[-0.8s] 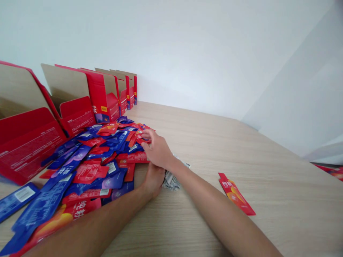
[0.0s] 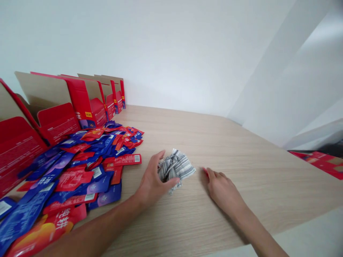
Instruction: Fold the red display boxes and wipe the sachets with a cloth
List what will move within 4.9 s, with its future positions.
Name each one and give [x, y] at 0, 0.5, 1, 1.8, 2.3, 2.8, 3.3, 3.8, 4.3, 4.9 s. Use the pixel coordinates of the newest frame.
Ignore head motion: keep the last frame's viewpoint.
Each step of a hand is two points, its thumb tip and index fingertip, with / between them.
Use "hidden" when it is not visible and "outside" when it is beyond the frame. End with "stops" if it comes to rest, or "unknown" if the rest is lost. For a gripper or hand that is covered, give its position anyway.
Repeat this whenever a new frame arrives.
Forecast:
grey striped cloth: [176, 168] [164, 166] [159, 159] [156, 162] [148, 149] [157, 171] [184, 173] [224, 170] [256, 168] [256, 168]
red sachet: [206, 172] [164, 158] [176, 156] [167, 138] [94, 135] [104, 133] hidden hidden hidden hidden
left hand: [177, 179]/[165, 153] [167, 168]/[165, 162] [167, 161]/[164, 157] [161, 164]/[160, 156] [157, 153]/[159, 152] [162, 167]/[161, 159] [180, 178]/[180, 171] [160, 218]/[171, 210] unknown
right hand: [212, 179]/[206, 174] [167, 168]/[167, 151] [180, 153]/[177, 147] [169, 133]/[166, 137] [102, 133]/[102, 129] unknown

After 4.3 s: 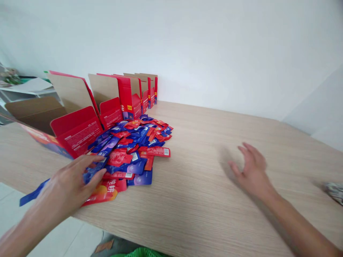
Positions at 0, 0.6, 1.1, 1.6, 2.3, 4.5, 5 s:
red sachet: [155, 151] [157, 150] [188, 139] [183, 135] [183, 139] stops
blue sachet: [92, 171] [92, 171] [96, 168] [88, 168] [93, 168] [225, 146] [225, 147]
right hand: [232, 161]/[239, 146] [164, 155]/[161, 153] [191, 142]/[189, 141] [167, 145]/[170, 139] [148, 153]/[150, 149] [222, 146]/[229, 147] [226, 146]/[230, 148]

